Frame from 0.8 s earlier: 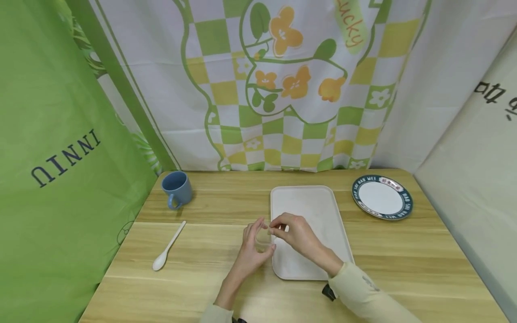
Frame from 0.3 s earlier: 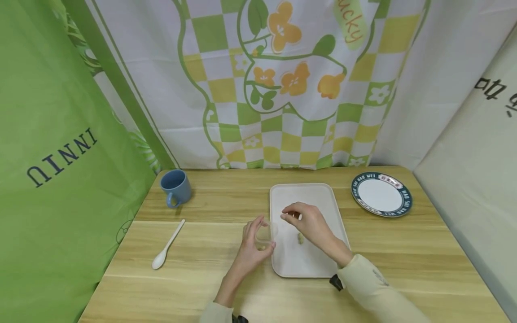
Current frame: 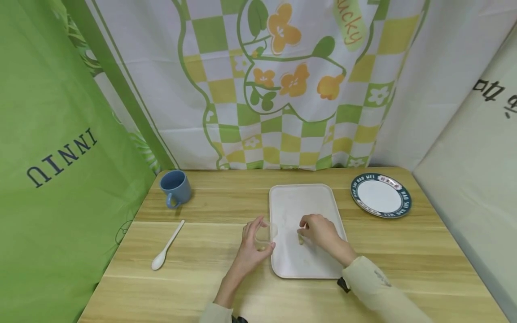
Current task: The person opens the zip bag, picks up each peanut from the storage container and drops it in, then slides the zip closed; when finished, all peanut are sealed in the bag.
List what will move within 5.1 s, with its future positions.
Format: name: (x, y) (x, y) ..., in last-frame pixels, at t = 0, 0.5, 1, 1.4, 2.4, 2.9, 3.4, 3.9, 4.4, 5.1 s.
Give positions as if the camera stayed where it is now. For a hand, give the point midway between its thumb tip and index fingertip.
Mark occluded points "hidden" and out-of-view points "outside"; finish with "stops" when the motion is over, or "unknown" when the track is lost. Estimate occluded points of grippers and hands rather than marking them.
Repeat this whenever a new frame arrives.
clear plastic zip bag: (263, 240) (263, 240) (264, 240) (264, 239) (263, 239) (261, 241) (258, 244) (255, 249) (252, 253) (251, 253)
peanut in shell: (301, 240) (301, 235) (301, 231) (295, 224) (271, 230) hidden hidden hidden hidden hidden
left hand: (272, 229) (272, 230) (272, 230) (272, 229) (272, 229) (268, 228) (255, 225) (245, 236) stops
right hand: (302, 228) (301, 236) (302, 229) (298, 219) (275, 227) (273, 238) (275, 236) (259, 236) (251, 240) (250, 240)

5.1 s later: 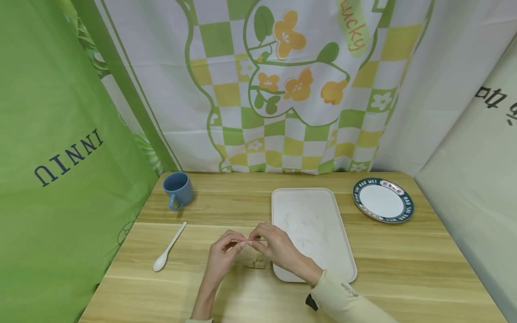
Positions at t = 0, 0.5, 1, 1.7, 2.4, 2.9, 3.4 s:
left hand: (250, 241) (252, 242) (253, 242) (256, 244) (257, 245) (253, 231) (254, 214)
right hand: (253, 242) (257, 242) (260, 243) (263, 244) (268, 245) (266, 230) (290, 220)

